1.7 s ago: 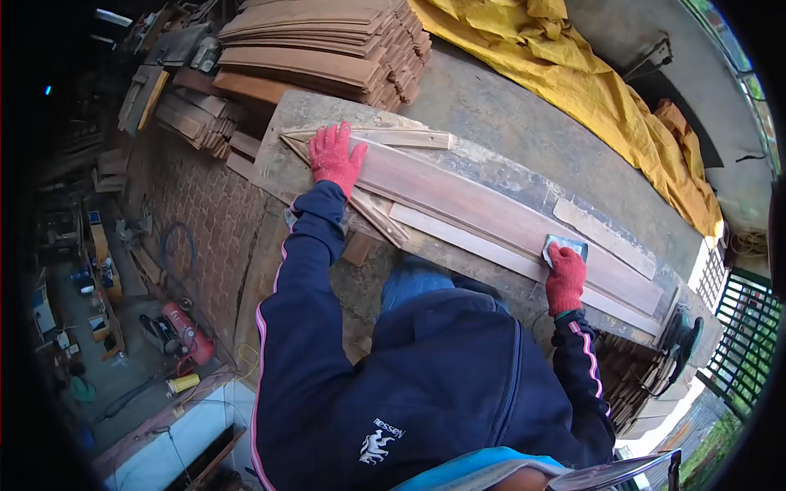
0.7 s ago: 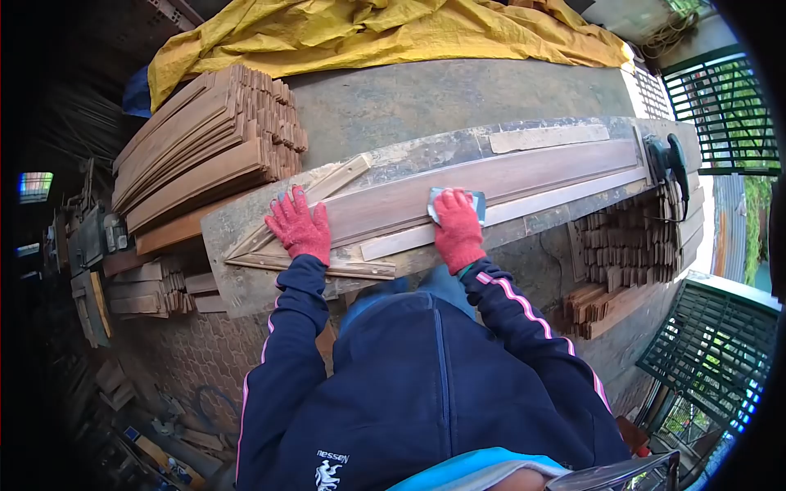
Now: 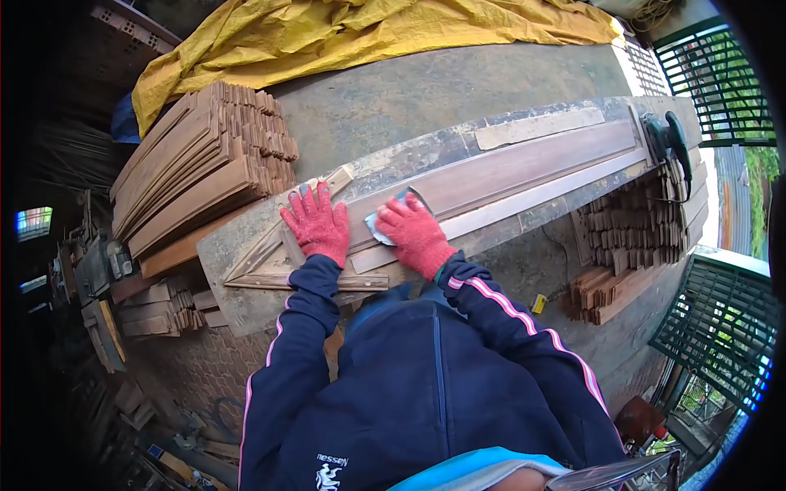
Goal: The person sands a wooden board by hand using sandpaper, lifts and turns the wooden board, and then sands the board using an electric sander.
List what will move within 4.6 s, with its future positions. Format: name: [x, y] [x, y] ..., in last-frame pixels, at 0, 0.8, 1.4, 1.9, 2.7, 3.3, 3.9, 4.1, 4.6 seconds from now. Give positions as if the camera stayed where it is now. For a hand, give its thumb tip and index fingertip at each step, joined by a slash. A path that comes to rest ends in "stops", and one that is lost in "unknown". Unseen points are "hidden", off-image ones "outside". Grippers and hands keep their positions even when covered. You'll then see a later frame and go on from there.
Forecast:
sandpaper sheet: [397, 216] [493, 167] [460, 174] [497, 181] [500, 176] [481, 183] [441, 180] [508, 158] [448, 177]
right hand: [400, 236]/[385, 216] [471, 178]/[479, 160] [436, 194]/[443, 172] [474, 193]/[483, 173] [493, 200]/[489, 179] [482, 213]/[472, 191] [452, 207]/[429, 189] [502, 188]/[488, 165] [458, 203]/[435, 186]

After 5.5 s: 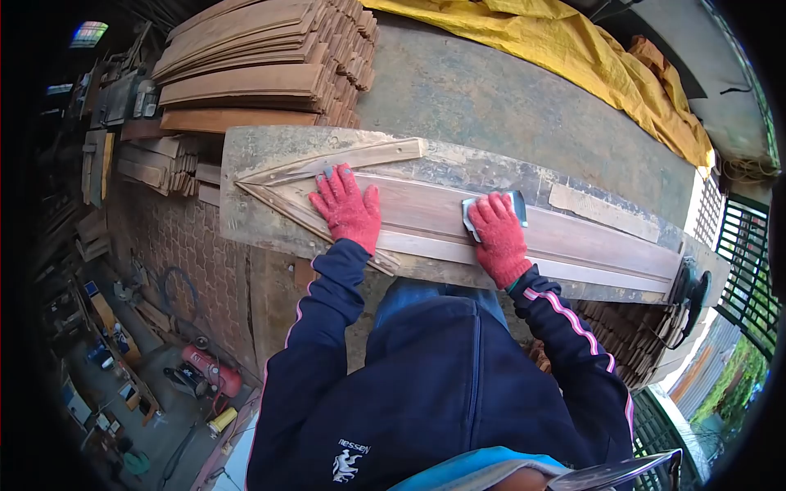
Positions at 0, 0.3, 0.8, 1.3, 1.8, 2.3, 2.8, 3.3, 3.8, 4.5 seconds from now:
sandpaper sheet: [494, 211] [410, 186] [438, 194] [415, 187] [417, 192] [414, 200] [465, 193] [397, 182] [526, 227] [575, 247]
left hand: [373, 188]/[340, 166] [366, 189]/[337, 167] [498, 267]/[493, 231] [505, 260]/[504, 218] [506, 257]/[504, 219] [505, 268]/[500, 232] [431, 259]/[405, 226] [398, 246]/[364, 218] [402, 247]/[374, 217] [425, 230]/[396, 206]
right hand: [480, 238]/[472, 207] [406, 212]/[387, 186] [433, 217]/[414, 201] [410, 213]/[392, 196] [411, 219]/[394, 204] [412, 227]/[395, 214] [462, 218]/[443, 203] [391, 212]/[372, 192] [497, 238]/[509, 215] [551, 249]/[564, 233]

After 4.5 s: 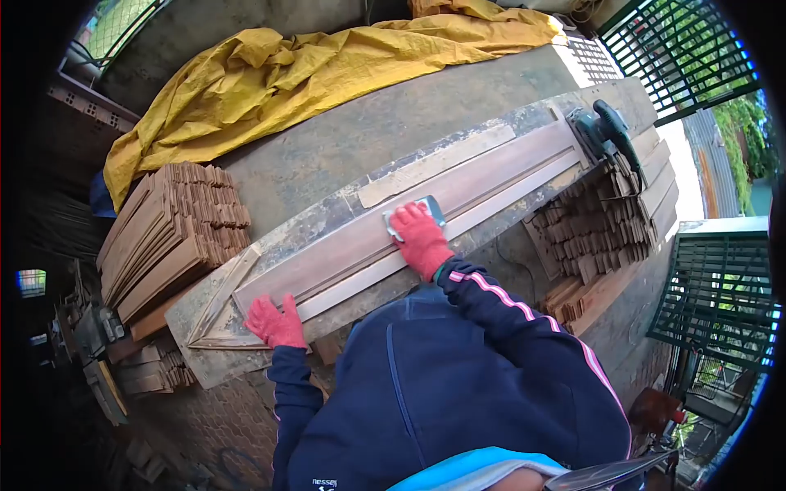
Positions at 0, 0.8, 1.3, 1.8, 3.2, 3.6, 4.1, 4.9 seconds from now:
long wooden board: [448, 199] [448, 199] [448, 199] [470, 187] [410, 239] [382, 263] [404, 246] [376, 259]
sandpaper sheet: [414, 217] [485, 171] [509, 168] [577, 146] [515, 153] [401, 246] [354, 282] [318, 306]
left hand: [295, 300]/[269, 298] [433, 214]/[412, 184] [438, 209]/[414, 189] [432, 196]/[407, 190] [304, 331]/[279, 358] [279, 377]/[283, 369] [286, 369]/[287, 369] [286, 371]/[287, 372]
right hand: [395, 237]/[393, 217] [482, 195]/[472, 177] [505, 186]/[501, 168] [575, 149]/[577, 142] [511, 167]/[506, 153] [402, 269]/[386, 255] [363, 299]/[350, 293] [329, 321]/[321, 314]

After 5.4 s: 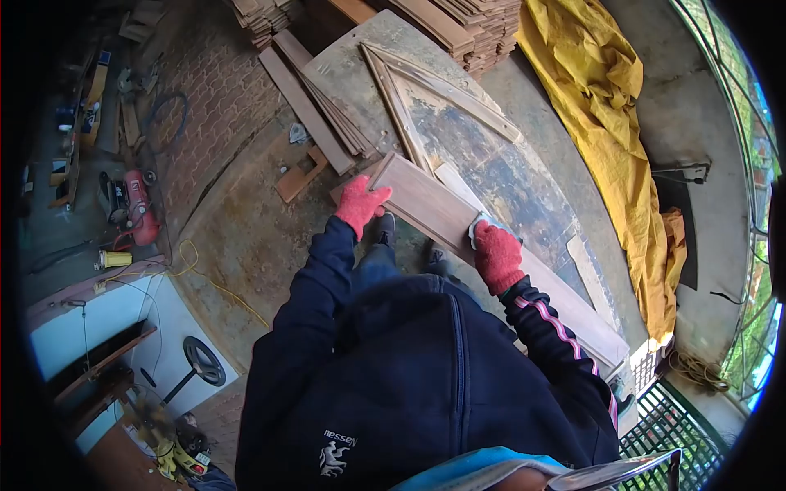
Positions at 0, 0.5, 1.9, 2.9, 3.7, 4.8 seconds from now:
long wooden board: [526, 268] [531, 279] [534, 284] [507, 268] [517, 272] [516, 272]
sandpaper sheet: [489, 230] [506, 238] [506, 261] [538, 266] [485, 246] [459, 230]
left hand: [390, 188]/[382, 184] [388, 189]/[381, 184] [408, 188]/[392, 173] [408, 188]/[398, 176] [412, 190]/[406, 187] [410, 190]/[402, 188]
right hand: [481, 242]/[483, 230] [494, 250]/[494, 238] [507, 249]/[522, 239] [533, 275]/[540, 262] [468, 243]/[478, 230] [444, 240]/[447, 221]

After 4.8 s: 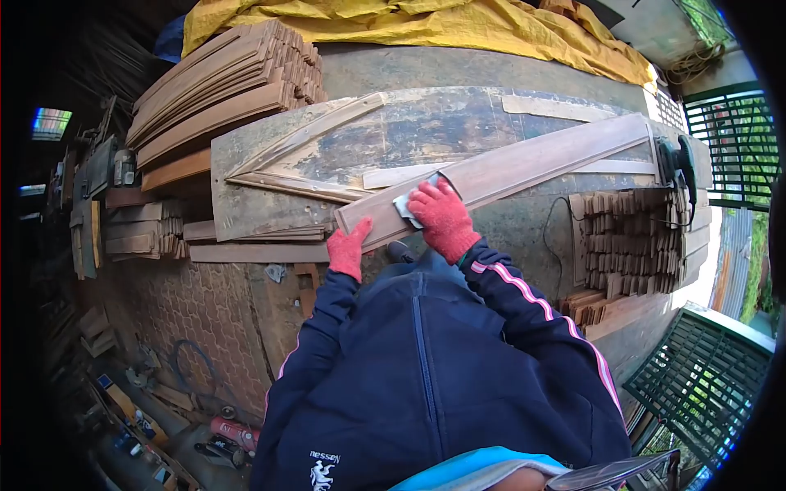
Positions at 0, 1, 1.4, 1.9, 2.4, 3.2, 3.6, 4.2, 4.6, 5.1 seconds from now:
long wooden board: [497, 173] [496, 172] [500, 164] [493, 167] [485, 174] [498, 171] [517, 168] [481, 180] [475, 167] [501, 182]
sandpaper sheet: [425, 200] [413, 191] [411, 180] [428, 172] [488, 164] [368, 207] [459, 181] [362, 176] [395, 191] [386, 201]
left hand: [366, 219]/[362, 224] [364, 219]/[358, 224] [337, 211]/[346, 220] [328, 215]/[340, 224] [329, 214]/[345, 226] [329, 211]/[345, 218] [340, 210]/[350, 218] [439, 253]/[438, 237] [479, 172]/[465, 154] [470, 164]/[452, 147]
right hand: [425, 219]/[411, 206] [419, 213]/[404, 205] [414, 200]/[402, 195] [432, 194]/[421, 187] [487, 182]/[472, 171] [360, 239]/[352, 230] [445, 198]/[439, 184] [376, 189]/[355, 184] [410, 206]/[400, 207] [399, 222]/[392, 216]

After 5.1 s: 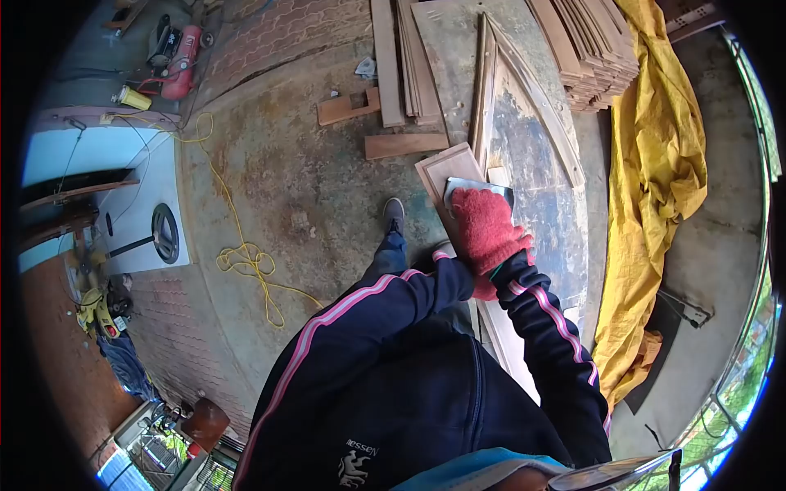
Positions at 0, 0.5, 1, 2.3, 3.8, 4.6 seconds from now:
long wooden board: [497, 313] [492, 314] [484, 310] [493, 306] [486, 308] [510, 331]
sandpaper sheet: [478, 196] [454, 165] [446, 165] [486, 171] [476, 167] [489, 200]
left hand: [515, 280]/[530, 261] [513, 281]/[528, 260] [511, 282]/[527, 260] [521, 283]/[539, 259] [509, 283]/[531, 259] [440, 166]/[427, 146]
right hand: [455, 211]/[461, 203] [439, 183]/[443, 181] [434, 184]/[431, 176] [473, 185]/[473, 181] [443, 176]/[462, 180] [467, 209]/[473, 203]

